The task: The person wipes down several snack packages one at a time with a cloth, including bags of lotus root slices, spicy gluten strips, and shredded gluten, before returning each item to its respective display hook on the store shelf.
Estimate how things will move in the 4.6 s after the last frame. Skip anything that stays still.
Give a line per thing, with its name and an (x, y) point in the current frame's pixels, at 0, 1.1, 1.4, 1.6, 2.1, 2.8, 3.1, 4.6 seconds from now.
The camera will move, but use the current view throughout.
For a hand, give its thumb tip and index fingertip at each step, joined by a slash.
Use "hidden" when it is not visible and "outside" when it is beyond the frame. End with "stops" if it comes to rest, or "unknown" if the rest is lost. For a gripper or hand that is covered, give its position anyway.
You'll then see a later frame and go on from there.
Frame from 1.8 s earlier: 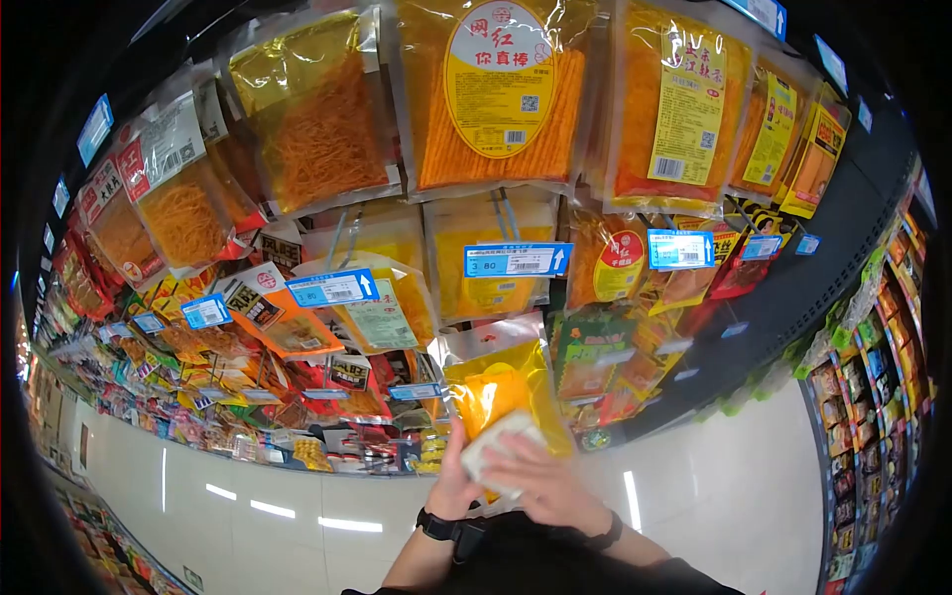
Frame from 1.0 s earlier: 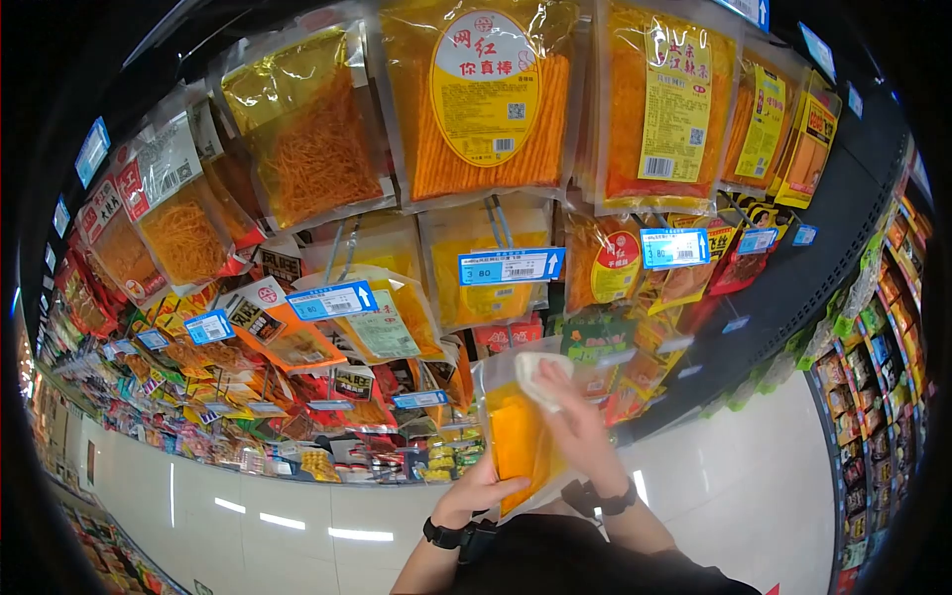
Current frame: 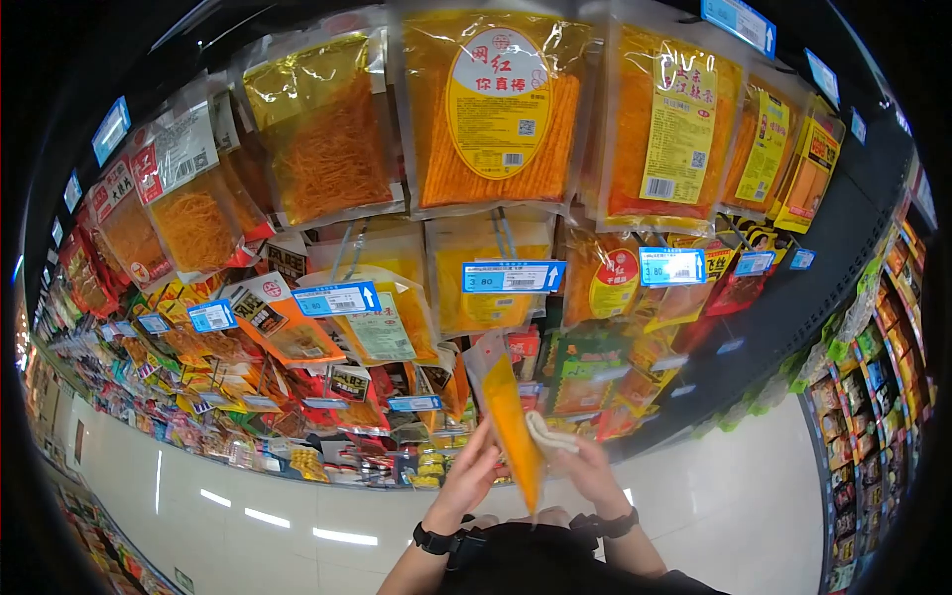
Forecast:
white folded cloth: (550, 434) (546, 437) (561, 402) (534, 390) (493, 400) (519, 362) (521, 356) (596, 371)
clear yellow bag of lotus root slices: (507, 419) (532, 412) (525, 416) (522, 426) (512, 416) (481, 351) (489, 324) (492, 291)
blue price tag holder: (513, 277) (513, 277) (513, 277) (513, 277) (513, 277) (520, 265) (524, 254) (513, 276)
left hand: (498, 453)/(489, 412) (534, 457)/(534, 446) (529, 456)/(529, 449) (524, 463)/(522, 458) (511, 451)/(510, 447) (482, 389)/(482, 381) (484, 372)/(488, 361) (530, 394)/(524, 397)
right hand: (556, 454)/(546, 434) (562, 460)/(547, 433) (572, 423)/(564, 393) (551, 428)/(530, 396) (523, 420)/(504, 395) (571, 348)/(541, 346) (570, 346)/(533, 340) (612, 376)/(601, 353)

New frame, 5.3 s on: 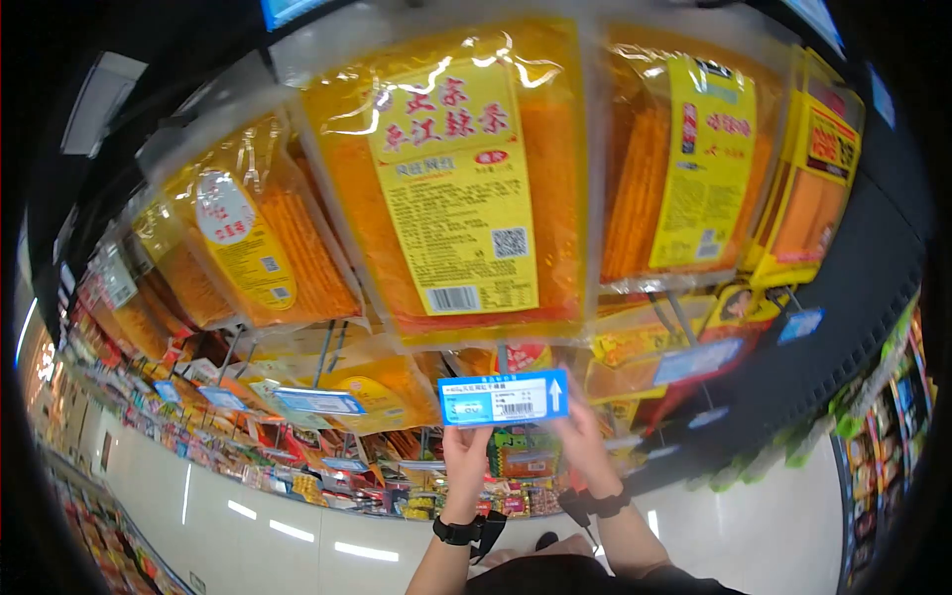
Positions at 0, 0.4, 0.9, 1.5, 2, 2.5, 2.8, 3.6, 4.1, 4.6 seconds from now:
white folded cloth: (507, 452) (538, 432) (544, 490) (545, 590) (612, 586) (603, 589) (620, 548) (523, 530) (518, 481) (526, 463)
clear gluten strip bag with red and yellow oval label: (503, 369) (499, 366) (492, 428) (474, 541) (542, 565) (561, 556) (555, 531) (494, 474) (480, 476) (493, 485)
left hand: (488, 421)/(478, 403) (482, 420)/(483, 405) (440, 464)/(451, 459) (450, 561)/(488, 541) (515, 580)/(548, 551) (530, 577)/(555, 546) (527, 554)/(554, 524) (487, 530)/(507, 486) (504, 543)/(509, 496) (510, 551)/(515, 512)
right hand: (548, 415)/(540, 399) (549, 434)/(541, 415) (565, 481)/(556, 460) (569, 580)/(560, 564) outside/(625, 586) outside (622, 575)/(611, 563) (536, 561)/(504, 552) (529, 516)/(506, 491) (528, 501)/(505, 476)

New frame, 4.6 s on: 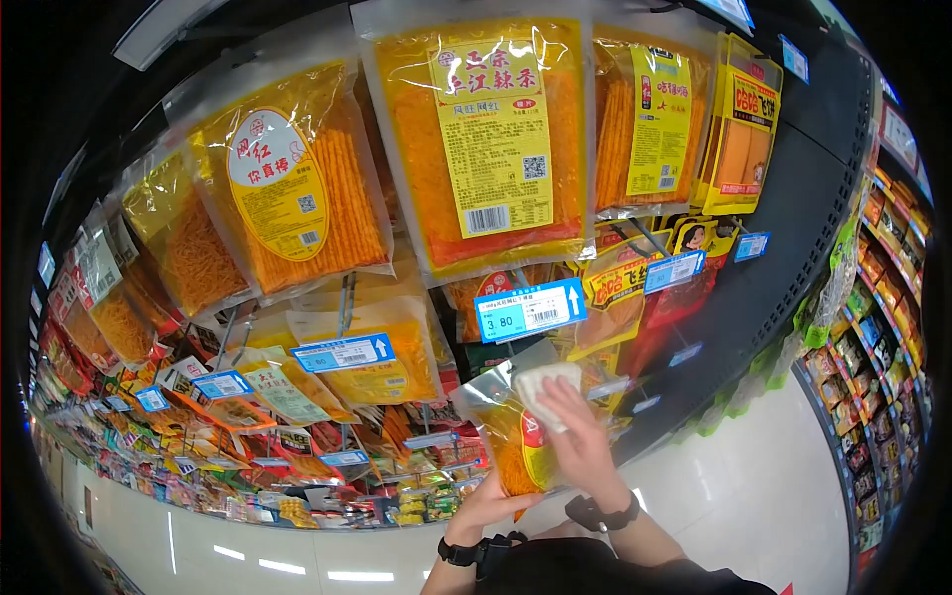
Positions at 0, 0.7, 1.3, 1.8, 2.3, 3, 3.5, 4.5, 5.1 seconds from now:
white folded cloth: (546, 393) (520, 429) (578, 451) (584, 442) (530, 473) (555, 420) (549, 400) (554, 446) (580, 447)
clear gluten strip bag with red and yellow oval label: (516, 425) (499, 406) (525, 441) (508, 421) (495, 413) (503, 422) (515, 432) (497, 426) (524, 428)
left hand: (542, 497)/(537, 457) (532, 493)/(523, 444) (531, 479)/(525, 443) (526, 465)/(510, 435) (487, 449)/(510, 438) (535, 489)/(519, 446) (539, 500)/(527, 454) (505, 491)/(495, 443) (517, 464)/(507, 437)
right hand: (554, 431)/(530, 407) (545, 467)/(510, 453) (569, 464)/(557, 444) (602, 479)/(575, 457) (556, 503)/(520, 490) (567, 451)/(549, 425) (566, 432)/(545, 404) (564, 481)/(545, 461) (586, 464)/(576, 441)

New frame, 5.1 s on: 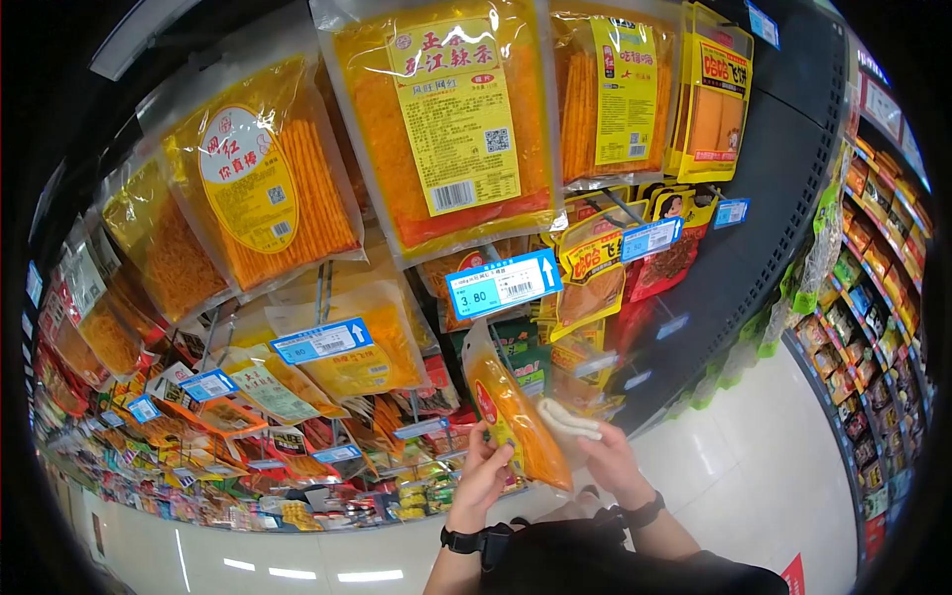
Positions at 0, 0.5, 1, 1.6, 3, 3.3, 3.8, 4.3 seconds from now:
white folded cloth: (570, 424) (584, 416) (593, 436) (567, 410) (540, 364) stops
clear gluten strip bag with red and yellow oval label: (512, 409) (518, 404) (512, 402) (498, 396) (495, 333) (485, 324) (483, 323) (494, 324)
blue price tag holder: (503, 284) (503, 284) (503, 284) (503, 284) (498, 262) stops
left hand: (508, 446)/(496, 420) (503, 445)/(519, 419) (515, 432)/(511, 412) (526, 429)/(509, 410) (504, 393)/(477, 366) (489, 385)/(470, 356) (488, 382)/(465, 359) (495, 388)/(473, 360)
right hand: (577, 441)/(565, 419) (592, 432)/(582, 411) (610, 418)/(598, 402) (578, 445)/(561, 421) (572, 359)/(535, 342) (565, 358)/(530, 350) (565, 362)/(530, 341) (572, 358)/(532, 350)

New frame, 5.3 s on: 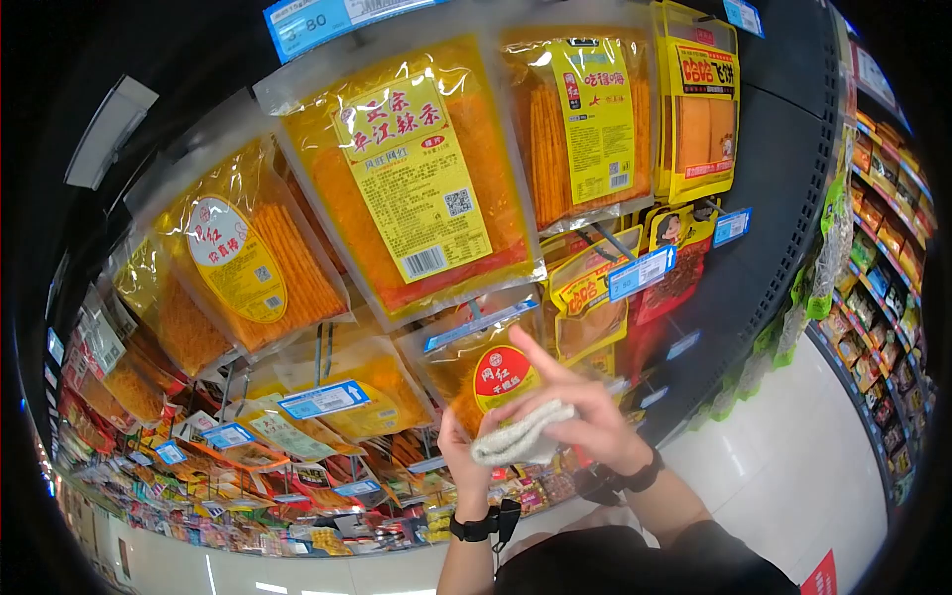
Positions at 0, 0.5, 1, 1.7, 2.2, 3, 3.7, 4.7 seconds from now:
white folded cloth: (522, 433) (608, 389) (642, 338) (689, 372) (723, 343) (684, 370) (643, 405) (649, 378)
clear gluten strip bag with red and yellow oval label: (488, 366) (467, 364) (487, 350) stops
yellow shredded gluten bag: (591, 302) (591, 302) (591, 302) (631, 347) (632, 374) (638, 366) (599, 366) (608, 374)
left hand: (492, 412)/(472, 395) (491, 408)/(445, 405) (591, 361)/(557, 340) (649, 400)/(621, 374) (630, 417)/(620, 396) (623, 385)/(633, 364) (588, 396)/(605, 377) (586, 402)/(601, 378)
right hand: (550, 430)/(516, 416) (621, 385)/(603, 371) (653, 330)/(642, 318) (698, 356)/(686, 352) (736, 363)/(728, 348) (697, 397)/(681, 387) (666, 421)/(643, 422) (673, 401)/(653, 402)

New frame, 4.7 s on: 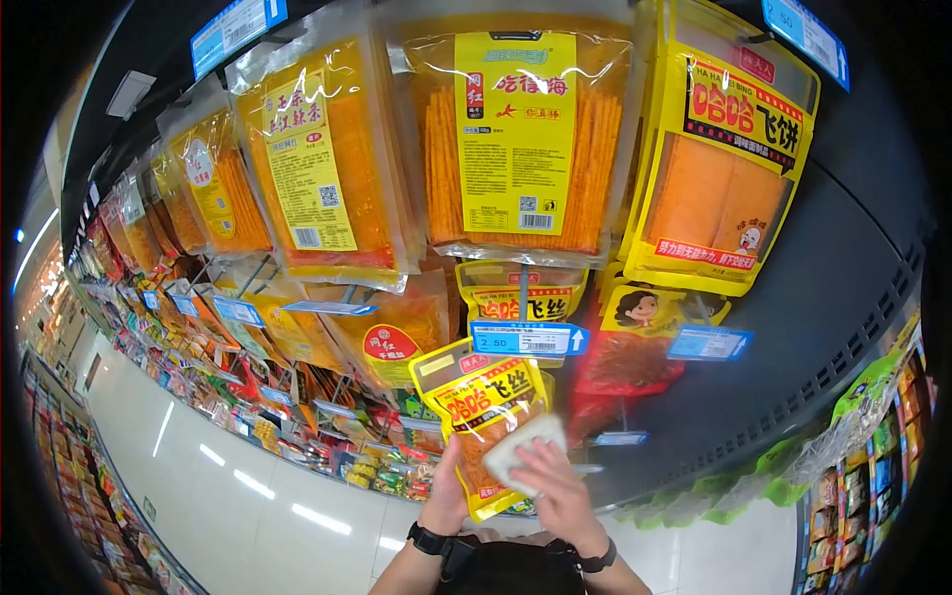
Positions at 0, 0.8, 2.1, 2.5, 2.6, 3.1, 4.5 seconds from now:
white folded cloth: (524, 452) (549, 440) (525, 439) (529, 423) (527, 419) (540, 426) (573, 447)
yellow shredded gluten bag: (489, 422) (498, 434) (515, 447) (523, 452) (519, 452) (507, 441) (511, 429)
left hand: (449, 434)/(490, 422) (438, 429)/(506, 418) (519, 494)/(528, 466) (520, 503)/(531, 482) (518, 500)/(529, 478) (511, 489)/(518, 461) (497, 444)/(517, 431)
right hand: (537, 489)/(506, 477) (558, 472)/(540, 448) (534, 477)/(509, 457) (538, 456)/(518, 429) (532, 459)/(507, 436) (549, 459)/(533, 442) (583, 477)/(564, 451)

